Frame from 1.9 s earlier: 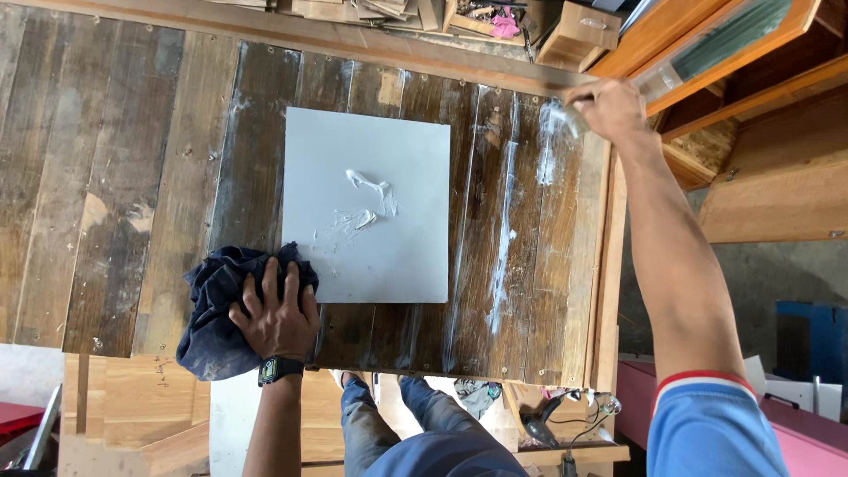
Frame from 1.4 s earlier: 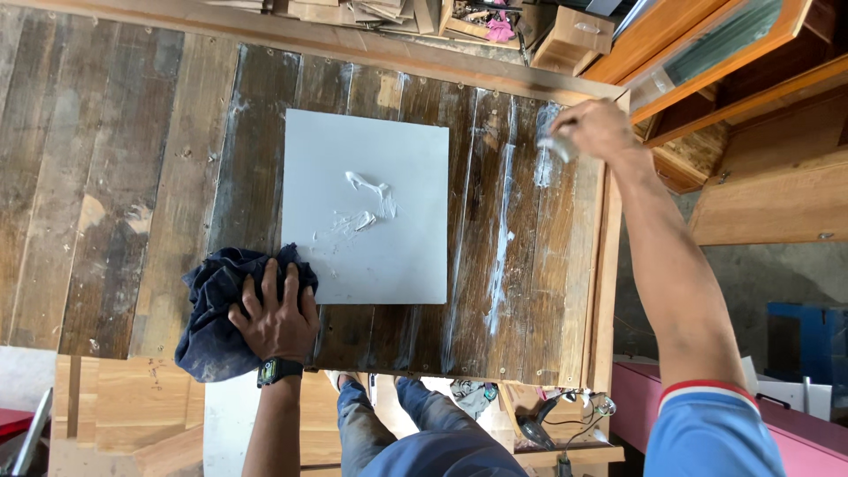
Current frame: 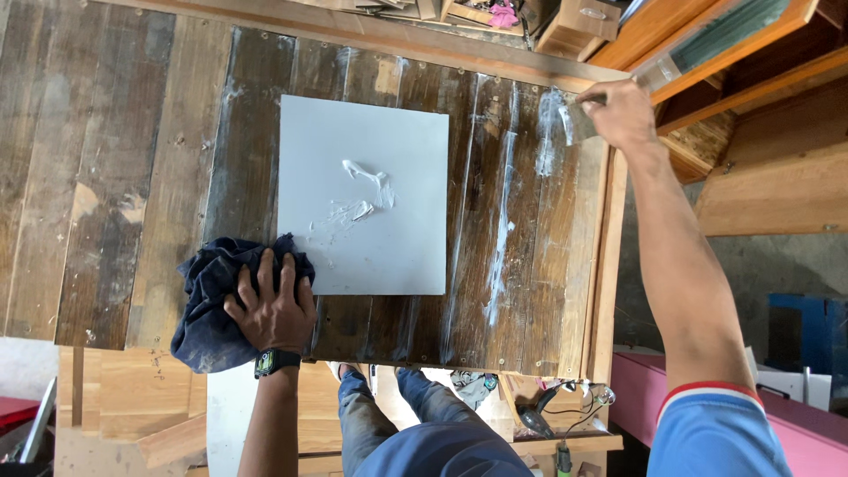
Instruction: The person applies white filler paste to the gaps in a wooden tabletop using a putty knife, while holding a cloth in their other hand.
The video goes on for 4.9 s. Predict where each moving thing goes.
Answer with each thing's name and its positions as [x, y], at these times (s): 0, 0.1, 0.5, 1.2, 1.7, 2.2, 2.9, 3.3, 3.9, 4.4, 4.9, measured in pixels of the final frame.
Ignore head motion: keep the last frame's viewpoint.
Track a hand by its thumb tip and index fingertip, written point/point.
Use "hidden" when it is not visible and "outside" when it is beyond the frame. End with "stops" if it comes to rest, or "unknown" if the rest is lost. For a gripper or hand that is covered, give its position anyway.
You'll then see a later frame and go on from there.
putty knife: [580, 119] [572, 124] [554, 130] [562, 118] [556, 122] [561, 107] [546, 108] [551, 113] [577, 107] [567, 118] [507, 139]
right hand: [578, 115]/[570, 111] [570, 119]/[563, 116] [559, 132]/[545, 132] [583, 113]/[559, 117] [582, 131]/[566, 124] [572, 105]/[603, 70] [562, 116]/[545, 121] [578, 129]/[555, 128] [579, 111]/[576, 102] [572, 122]/[574, 124] [518, 141]/[509, 133]

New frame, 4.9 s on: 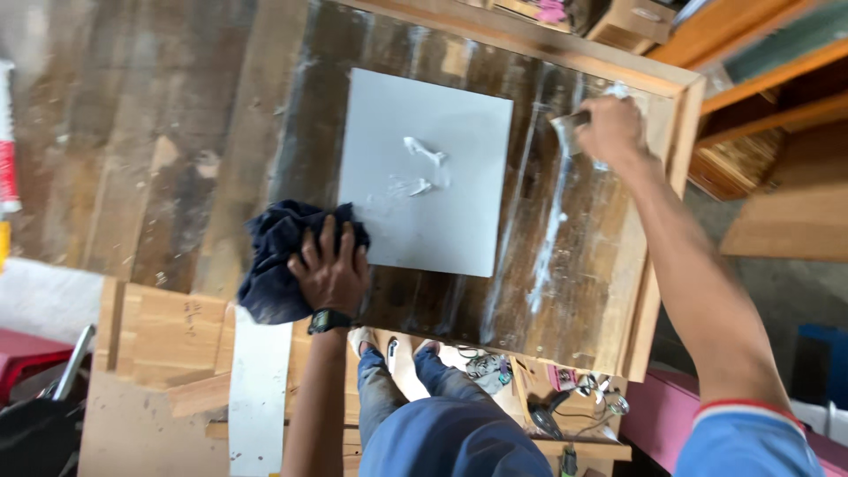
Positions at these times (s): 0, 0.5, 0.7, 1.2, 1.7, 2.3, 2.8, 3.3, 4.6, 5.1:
putty knife: [570, 130] [444, 149] [443, 148] [510, 197] [638, 136] [634, 127] [646, 126] [633, 119] [628, 128] [624, 173]
right hand: [582, 133]/[572, 124] [471, 150]/[458, 164] [465, 146]/[453, 160] [509, 195]/[504, 177] [640, 137]/[654, 126] [632, 130]/[640, 116] [641, 140]/[658, 114] [627, 115]/[628, 107] [633, 119]/[621, 117] [636, 169]/[622, 157]

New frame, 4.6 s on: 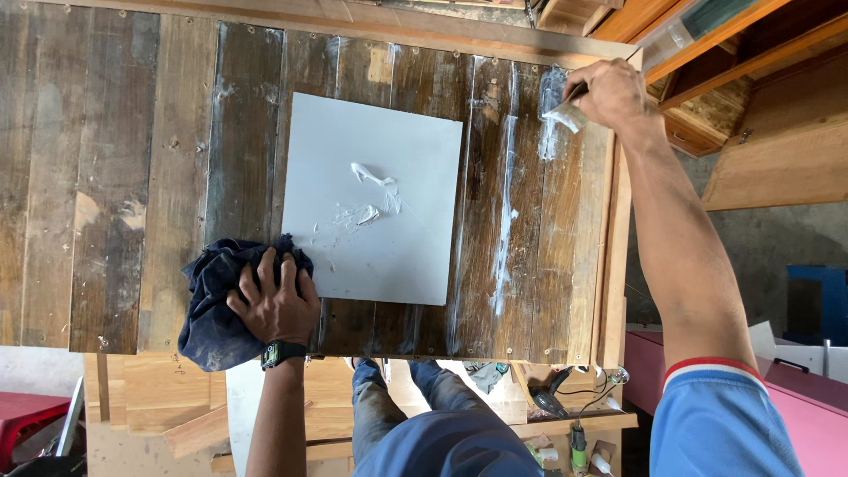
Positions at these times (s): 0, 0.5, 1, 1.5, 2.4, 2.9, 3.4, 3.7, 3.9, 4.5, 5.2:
putty knife: [568, 111] [571, 158] [565, 81] [558, 109] [562, 143] [570, 143] [563, 155] [569, 138] [556, 147] [563, 150] [555, 156]
right hand: [572, 101]/[560, 101] [582, 152]/[567, 142] [572, 78]/[560, 79] [559, 105]/[552, 101] [571, 145]/[562, 139] [582, 146]/[570, 142] [586, 167]/[559, 162] [590, 155]/[558, 156] [582, 156]/[553, 156] [595, 157]/[550, 162] [578, 161]/[550, 167]

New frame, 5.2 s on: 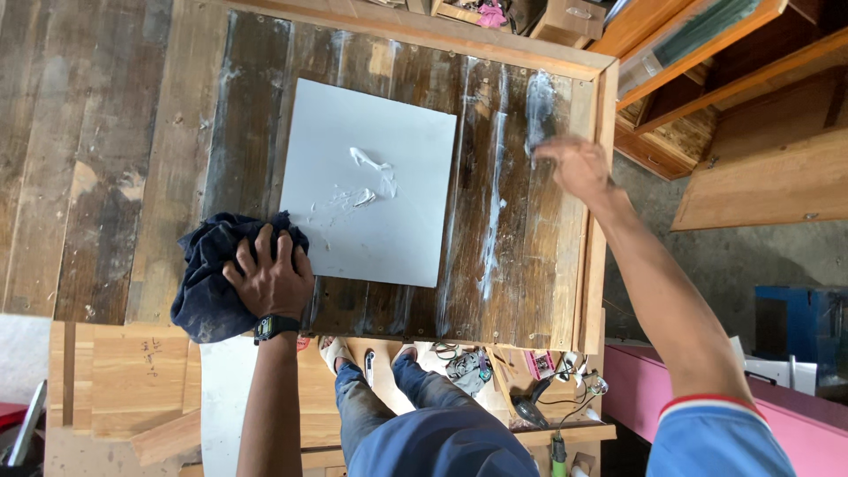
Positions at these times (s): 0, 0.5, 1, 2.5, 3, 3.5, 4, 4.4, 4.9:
putty knife: [541, 154] [562, 96] [545, 63] [424, 181] [398, 147] [429, 209] [567, 168] [552, 156] [547, 148]
left hand: [296, 251]/[284, 239] [297, 254]/[284, 242] [293, 252]/[284, 244] [304, 266]/[295, 238] [308, 267]/[299, 238] [304, 270]/[296, 239] [300, 273]/[293, 244] stops
right hand: [562, 159]/[536, 164] [571, 107]/[553, 92] [547, 77]/[532, 86] [426, 193]/[418, 184] [404, 150]/[390, 157] [422, 210]/[419, 194] [571, 173]/[574, 154] [552, 162]/[556, 142] [552, 154]/[547, 139]

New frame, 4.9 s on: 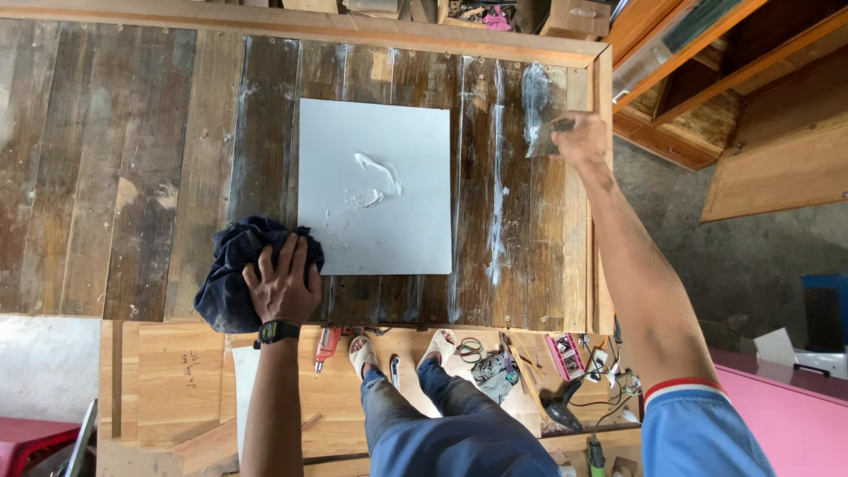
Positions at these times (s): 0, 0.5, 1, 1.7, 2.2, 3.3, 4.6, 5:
putty knife: [546, 138] [542, 146] [555, 158] [547, 144] [549, 146] [541, 112] [531, 127] [540, 159]
right hand: [552, 143]/[546, 129] [552, 151]/[540, 148] [560, 163]/[545, 159] [551, 150]/[539, 146] [562, 155]/[541, 154] [557, 123]/[533, 118] [534, 126]/[525, 127] [543, 160]/[533, 155]

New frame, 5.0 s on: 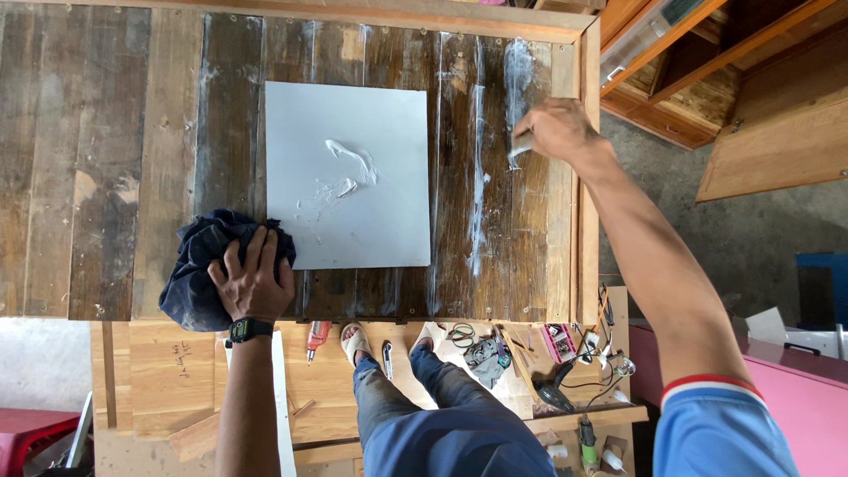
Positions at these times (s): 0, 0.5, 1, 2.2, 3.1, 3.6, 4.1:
putty knife: [521, 144] [517, 112] [520, 153] [584, 275] [434, 189] [396, 152] [393, 151]
white square mixing board: [348, 176] [348, 176] [348, 176] [348, 176] [383, 194] stops
dark blue cloth: [220, 269] [220, 270] [220, 269] [219, 266] [260, 270] stops
left hand: [284, 264]/[273, 238] [284, 264]/[273, 238] [282, 263]/[275, 237] [281, 258]/[262, 227] [346, 275]/[328, 240] [344, 269]/[329, 238] [341, 269]/[330, 237]
right hand: [524, 146]/[514, 141] [537, 121]/[513, 120] [547, 151]/[527, 158] [590, 289]/[586, 273] [432, 192]/[432, 183] [408, 155]/[396, 163] [398, 155]/[391, 155]

